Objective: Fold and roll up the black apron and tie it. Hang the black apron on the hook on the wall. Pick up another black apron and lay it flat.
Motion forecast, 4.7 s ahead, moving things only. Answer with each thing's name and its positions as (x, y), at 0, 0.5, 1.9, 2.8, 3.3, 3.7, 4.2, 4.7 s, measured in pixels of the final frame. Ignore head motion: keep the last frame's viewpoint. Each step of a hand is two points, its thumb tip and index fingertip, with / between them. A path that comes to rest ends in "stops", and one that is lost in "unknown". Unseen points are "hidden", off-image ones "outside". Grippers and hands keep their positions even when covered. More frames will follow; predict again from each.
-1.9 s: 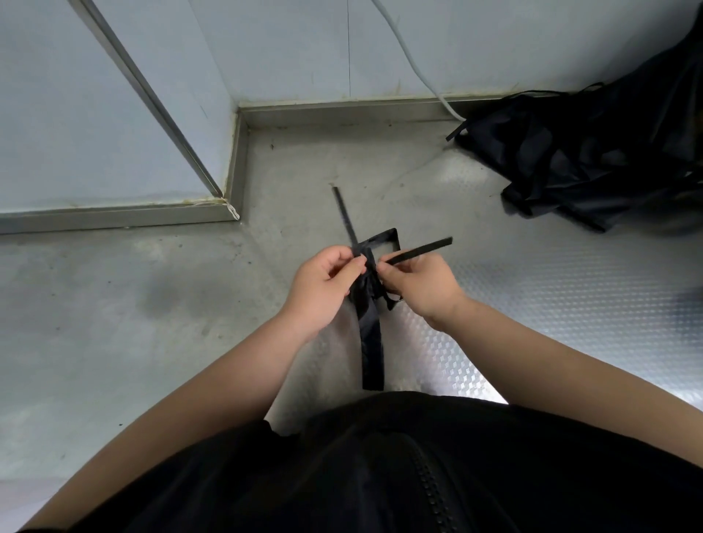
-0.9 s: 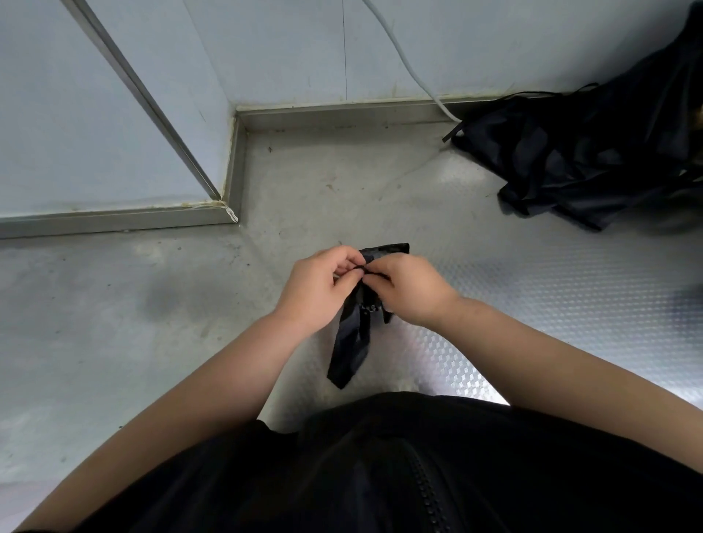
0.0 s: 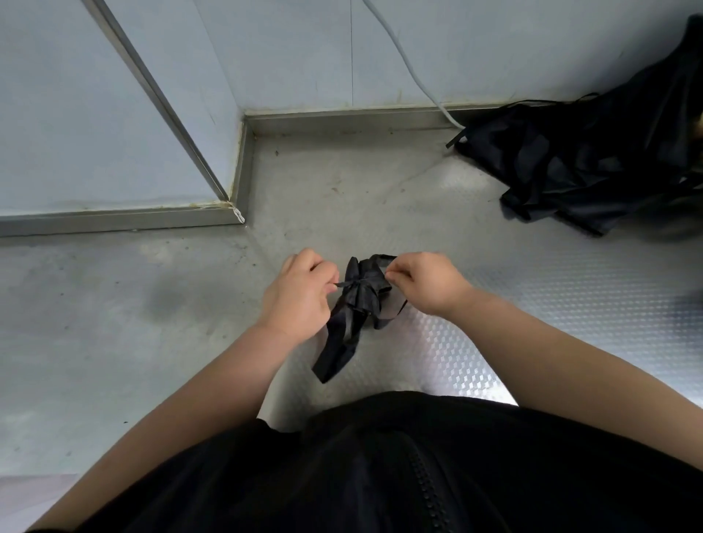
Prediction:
rolled-up black apron: (366, 287) (358, 279) (272, 230) outside hidden outside hidden hidden
left hand: (324, 283)/(331, 285) (358, 290)/(358, 254) outside unknown
right hand: (389, 266)/(387, 271) (379, 313)/(369, 275) unknown

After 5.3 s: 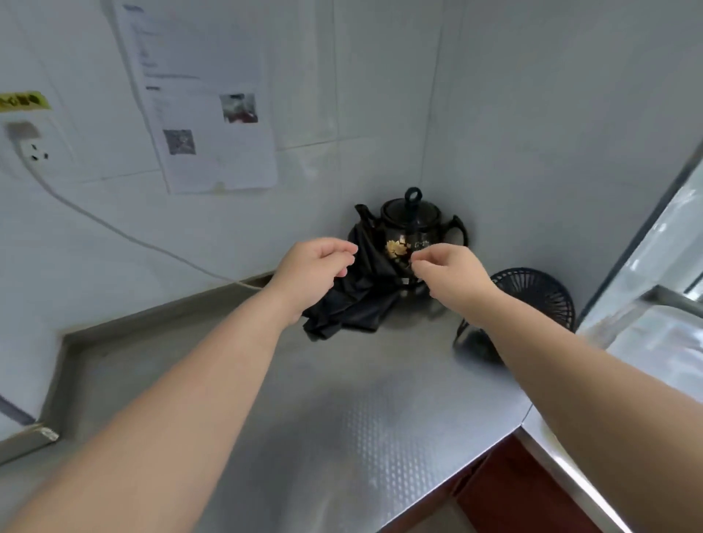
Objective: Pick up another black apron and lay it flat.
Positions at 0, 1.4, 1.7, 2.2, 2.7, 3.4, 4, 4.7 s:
black apron with loose straps: (357, 291) (334, 334) (345, 365) (293, 405) (231, 389) (284, 375) (233, 453) outside
left hand: (350, 254)/(362, 250) (348, 259)/(343, 257) (360, 325)/(347, 296) (242, 388)/(258, 390) (114, 417)/(128, 376) (141, 509)/(158, 453) (128, 453)/(180, 468) outside
right hand: (416, 258)/(406, 251) (372, 254)/(371, 264) (394, 259)/(389, 278) (369, 338)/(366, 300) (326, 358)/(317, 368) (404, 344)/(398, 345) (265, 375)/(288, 305) (157, 504)/outside

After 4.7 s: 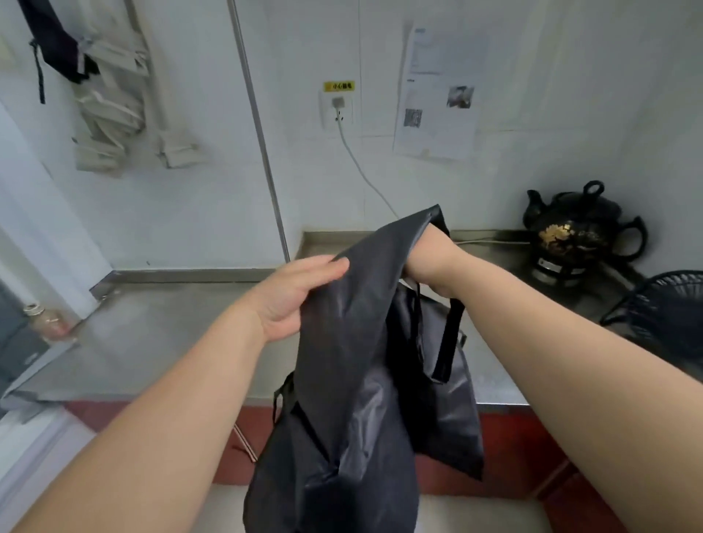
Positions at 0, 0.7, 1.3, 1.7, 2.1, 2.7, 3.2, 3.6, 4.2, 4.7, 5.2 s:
black apron with loose straps: (368, 379) (312, 400) (359, 417) (412, 403) (413, 387) (453, 394) (485, 369) (416, 279) (397, 310) (398, 320) (388, 306)
left hand: (351, 262)/(369, 271) (297, 311)/(344, 285) (338, 282)/(361, 320) (338, 260)/(293, 224) (337, 276)/(329, 277) (348, 258)/(359, 271) (382, 259)/(382, 263) (356, 191)/(359, 192) (352, 276)/(355, 271) (341, 305)/(347, 299) (346, 297)/(346, 286)
right hand: (399, 255)/(402, 251) (360, 259)/(361, 260) (412, 287)/(394, 249) (467, 262)/(465, 250) (497, 269)/(489, 263) (512, 252)/(492, 250) (518, 229)/(507, 227) (471, 190)/(468, 189) (396, 263)/(395, 260) (370, 308)/(376, 299) (358, 287)/(359, 286)

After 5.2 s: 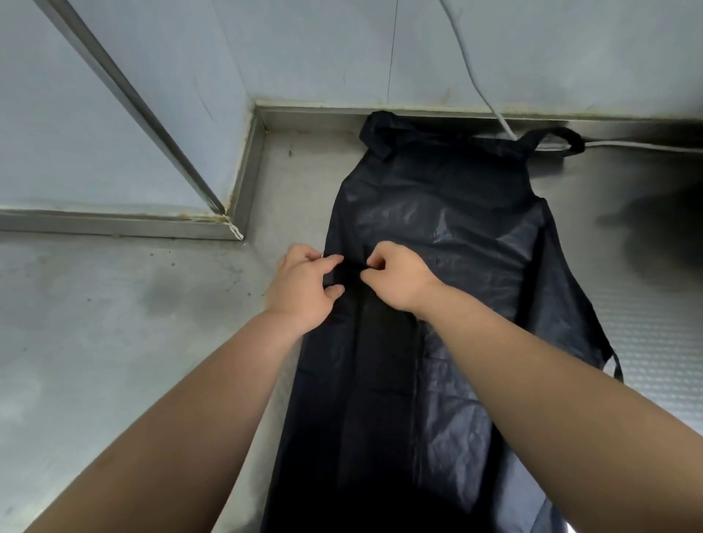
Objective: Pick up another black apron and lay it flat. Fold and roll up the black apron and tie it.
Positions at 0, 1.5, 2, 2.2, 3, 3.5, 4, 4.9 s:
black apron with loose straps: (428, 335) (471, 368) (441, 349) (432, 345) (440, 385) (445, 430) (448, 407) (448, 390)
left hand: (339, 281)/(338, 250) (529, 373)/(515, 331) (452, 360)/(436, 354) (443, 350)/(423, 328) (408, 401)/(401, 364) (380, 522)/(369, 456) (387, 496)/(377, 429) outside/(394, 475)
right hand: (363, 270)/(367, 272) (573, 308)/(585, 329) (473, 305)/(457, 294) (469, 331)/(461, 289) (451, 430)/(476, 441) (458, 493)/(460, 471) (448, 497)/(467, 431) outside/(438, 480)

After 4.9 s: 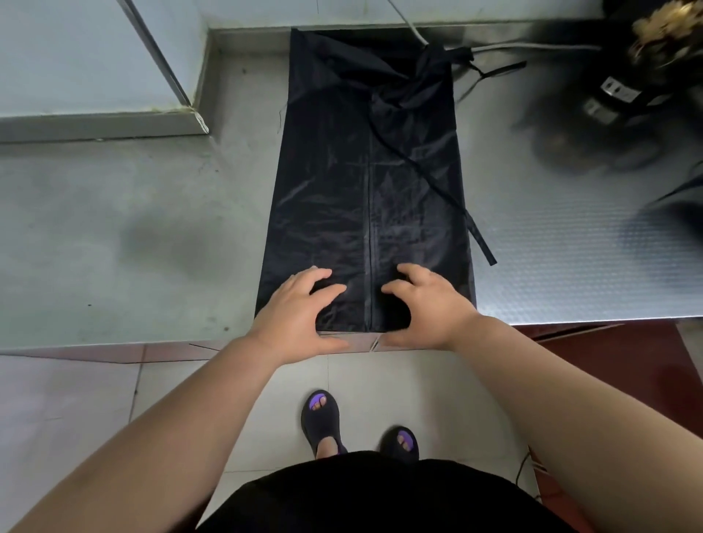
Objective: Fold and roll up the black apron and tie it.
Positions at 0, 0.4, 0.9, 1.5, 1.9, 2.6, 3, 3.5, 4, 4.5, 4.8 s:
black apron with loose straps: (370, 187) (375, 191) (372, 192) (370, 189) (371, 183) (365, 182) (374, 180) (373, 185) (369, 181) (369, 178) (368, 172)
left hand: (349, 336)/(344, 280) (345, 301)/(352, 292) (344, 327)/(351, 316) (329, 305)/(345, 303) (335, 278)/(340, 274) (360, 290)/(352, 273) (371, 290)/(356, 273) (311, 290)/(318, 246) (271, 273)/(263, 281) (348, 322)/(344, 280) (332, 292)/(342, 263)
right hand: (378, 334)/(379, 281) (386, 328)/(384, 307) (382, 326)/(375, 309) (397, 307)/(402, 320) (393, 286)/(399, 286) (436, 285)/(433, 275) (471, 289)/(475, 273) (369, 291)/(367, 270) (368, 292)/(369, 272) (374, 308)/(378, 268) (378, 286)/(377, 271)

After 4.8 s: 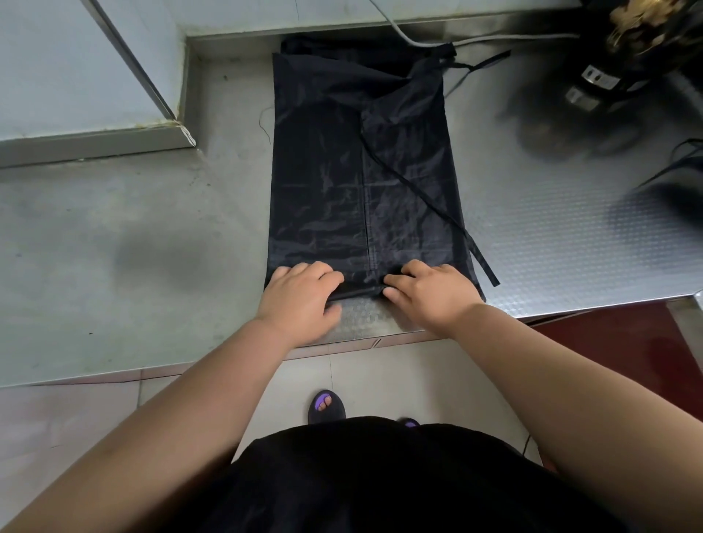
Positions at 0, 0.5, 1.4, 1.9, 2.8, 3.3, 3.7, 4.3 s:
left hand: (338, 296)/(345, 267) (299, 287)/(293, 293) (296, 295)/(311, 275) (278, 288)/(303, 273) (265, 268)/(289, 248) (313, 285)/(309, 247) (285, 243)/(280, 247) (316, 240)/(313, 231)
right hand: (383, 288)/(380, 272) (438, 292)/(446, 296) (419, 307)/(432, 261) (417, 299)/(428, 283) (440, 265)/(420, 249) (398, 268)/(411, 251) (424, 253)/(433, 255) (401, 211)/(416, 198)

